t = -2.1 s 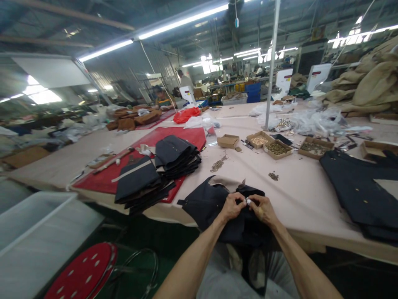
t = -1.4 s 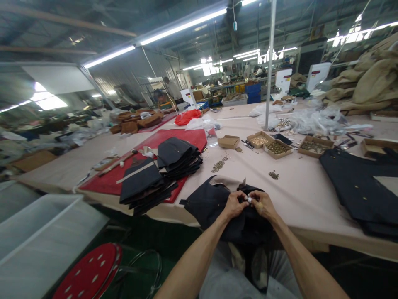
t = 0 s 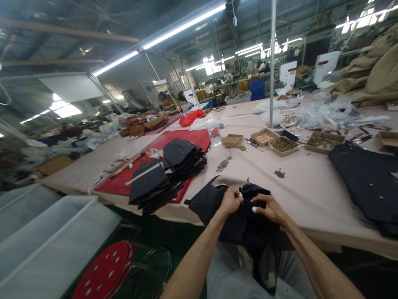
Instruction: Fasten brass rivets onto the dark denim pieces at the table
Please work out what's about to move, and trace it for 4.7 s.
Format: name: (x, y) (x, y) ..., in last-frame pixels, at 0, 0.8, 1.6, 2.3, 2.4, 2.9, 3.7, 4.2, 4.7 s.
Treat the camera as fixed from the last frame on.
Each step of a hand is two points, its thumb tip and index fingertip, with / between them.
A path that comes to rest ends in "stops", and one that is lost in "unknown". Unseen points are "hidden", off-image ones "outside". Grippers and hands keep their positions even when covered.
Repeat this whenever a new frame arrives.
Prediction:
left hand: (243, 200)/(242, 200) (251, 201)/(248, 204) (255, 204)/(253, 207) (255, 206)/(251, 207) (255, 205)/(251, 207) (254, 203)/(253, 207) (255, 206)/(255, 208) (252, 205)/(252, 206) (256, 205)/(255, 206)
right hand: (256, 210)/(253, 204) (258, 207)/(255, 207) (258, 207)/(256, 206) (259, 204)/(258, 200) (258, 203)/(259, 202) (258, 204)/(258, 205) (258, 208)/(258, 207) (254, 208)/(256, 206) (264, 210)/(264, 209)

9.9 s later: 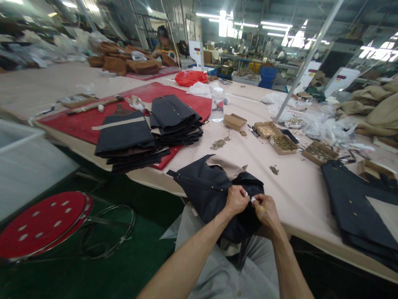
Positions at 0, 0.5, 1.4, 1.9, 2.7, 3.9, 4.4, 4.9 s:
small brass buckle: hidden (251, 195) hidden hidden (246, 191) hidden (242, 193) hidden
left hand: (248, 198)/(247, 197) (249, 196)/(248, 196) (247, 198)/(249, 196) (252, 195)/(248, 193) (245, 191)/(244, 190) (229, 202)/(238, 188) (238, 194)/(238, 192) (237, 192)/(235, 190)
right hand: (254, 201)/(252, 202) (253, 201)/(251, 195) (252, 197)/(254, 197) (251, 195)/(251, 195) (249, 195)/(248, 193) (248, 198)/(245, 193) (247, 197)/(244, 194) (245, 194)/(245, 193)

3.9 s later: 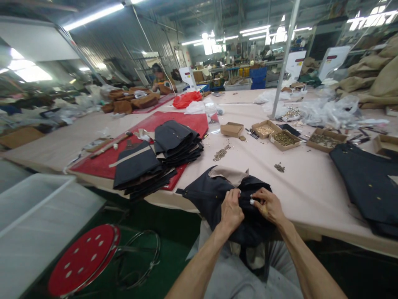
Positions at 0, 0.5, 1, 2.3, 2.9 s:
left hand: (236, 210)/(242, 195) (245, 199)/(244, 198) (244, 197)/(242, 196) (239, 197)/(238, 192) (240, 197)/(239, 193)
right hand: (255, 202)/(252, 198) (254, 202)/(251, 198) (253, 198)/(252, 197) (285, 165)/(281, 163) (282, 161)/(278, 159)

